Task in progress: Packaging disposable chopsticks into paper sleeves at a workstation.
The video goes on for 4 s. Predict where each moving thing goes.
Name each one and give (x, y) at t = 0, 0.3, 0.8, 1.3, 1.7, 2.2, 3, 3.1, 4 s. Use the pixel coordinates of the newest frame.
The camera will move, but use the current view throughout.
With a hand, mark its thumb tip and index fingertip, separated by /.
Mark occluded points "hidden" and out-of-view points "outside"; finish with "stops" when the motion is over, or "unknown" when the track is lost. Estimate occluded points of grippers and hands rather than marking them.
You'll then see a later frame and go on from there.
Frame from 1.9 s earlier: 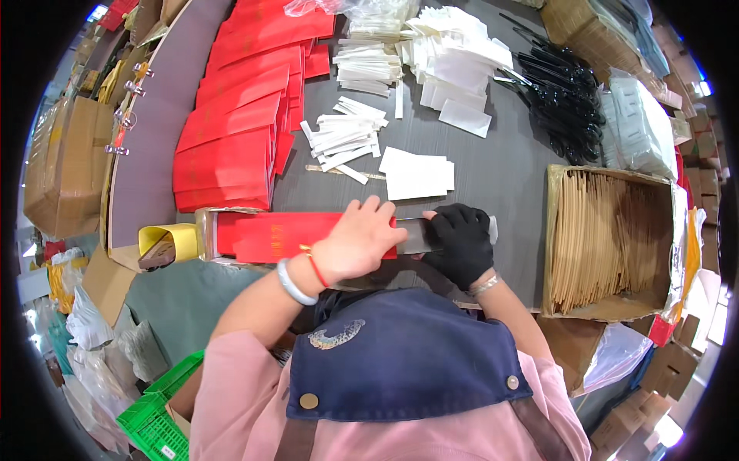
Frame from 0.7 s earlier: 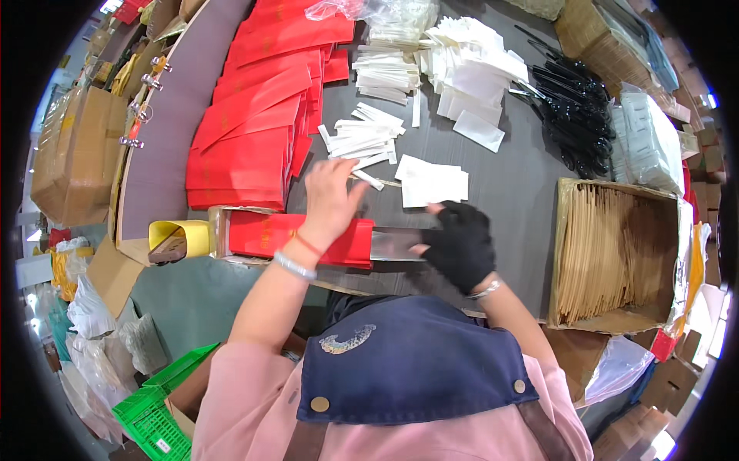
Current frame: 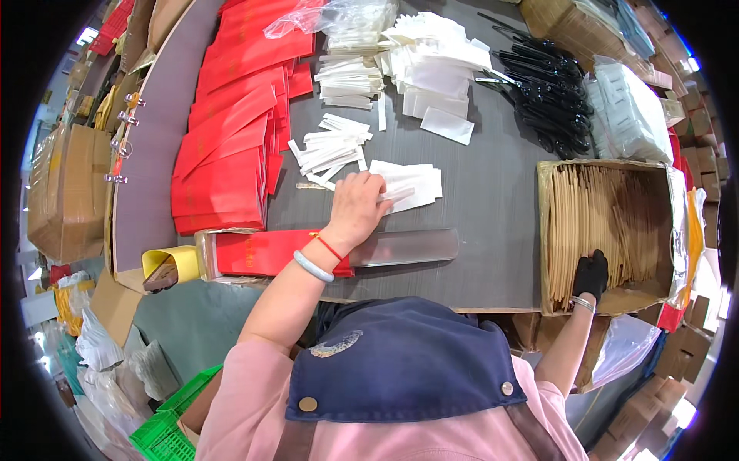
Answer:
metal guide scoop: (400, 247) (400, 247) (400, 247) (400, 247) (438, 216) (423, 250) (399, 248) stops
red paper sleeve: (282, 252) (282, 252) (286, 252) (308, 247) (222, 179) (217, 196) stops
pair of wooden chopsticks: hidden hidden (404, 246) (389, 237) hidden hidden hidden hidden hidden
white folded napkin: (406, 188) (402, 245) (386, 249) hidden hidden hidden hidden hidden hidden
white folded napkin: hidden hidden hidden hidden hidden (412, 182) (412, 182) (412, 182) (405, 247)
paper-wrapped toothpick: (395, 196) (399, 235) (382, 251) hidden hidden hidden hidden hidden hidden
paper-wrapped toothpick: hidden hidden hidden hidden hidden hidden (352, 167) (381, 169) (397, 245)
left hand: (388, 205)/(382, 191) (382, 248)/(378, 234) (361, 271)/(360, 230) (375, 257)/(388, 218) (280, 179)/(291, 165) (357, 251)/(321, 209) (344, 167)/(343, 165) (362, 172)/(362, 170) (382, 254)/(387, 235)
right hand: (585, 257)/(589, 253) (602, 260)/(603, 260) (451, 249)/(438, 236) (387, 253)/(394, 228) (443, 242)/(464, 207) (426, 272)/(435, 231) (584, 250)/(595, 246) (587, 257)/(596, 255) (512, 242)/(507, 227)

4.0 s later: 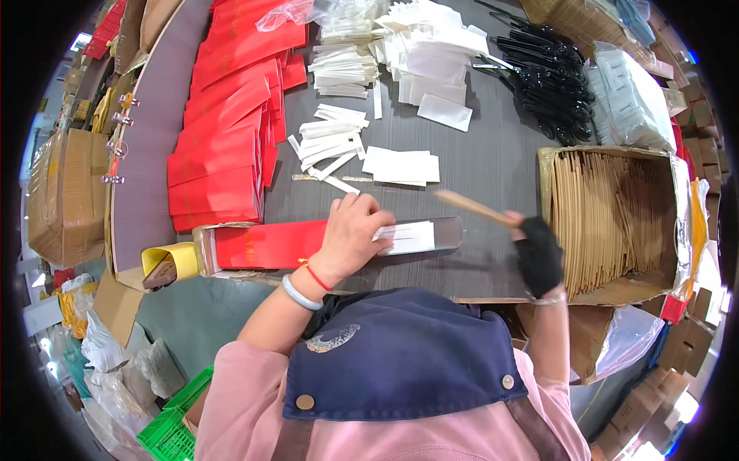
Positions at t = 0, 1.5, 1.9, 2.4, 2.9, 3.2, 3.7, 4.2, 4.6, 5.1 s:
metal guide scoop: (430, 236) (433, 235) (372, 241) (401, 240) (401, 240) (401, 240) (401, 240) (401, 240) (407, 237) (434, 233)
red paper sleeve: (285, 245) (213, 192) (213, 192) (213, 192) (213, 192) (213, 192) (213, 192) (213, 192) (213, 192) hidden
red paper sleeve: hidden (280, 245) (280, 245) (280, 245) (280, 245) (280, 245) (284, 244) (302, 245) (295, 248) (212, 192)
pair of wooden chopsticks: hidden hidden hidden hidden hidden hidden (452, 218) (413, 229) hidden hidden
white folded napkin: (402, 167) (402, 167) (402, 167) (402, 167) (404, 169) (416, 172) (395, 242) hidden hidden hidden
paper-wrapped toothpick: hidden hidden hidden (362, 156) (405, 170) (411, 176) (387, 241) hidden hidden hidden
left hand: (383, 245)/(387, 225) (359, 244)/(318, 201) (355, 237)/(322, 197) (348, 166)/(345, 163) (394, 177)/(391, 161) (398, 191)/(389, 181) (367, 252)/(365, 219) (373, 260)/(374, 215) (363, 254)/(381, 236) (358, 244)/(318, 202)
right hand: (515, 232)/(510, 217) (427, 259)/(441, 218) (370, 265)/(373, 220) (589, 244)/(596, 243) (589, 248)/(591, 248) (585, 241)/(588, 245) (493, 238)/(489, 224) (452, 227)/(457, 220) (412, 257)/(421, 214) (432, 256)/(443, 217)

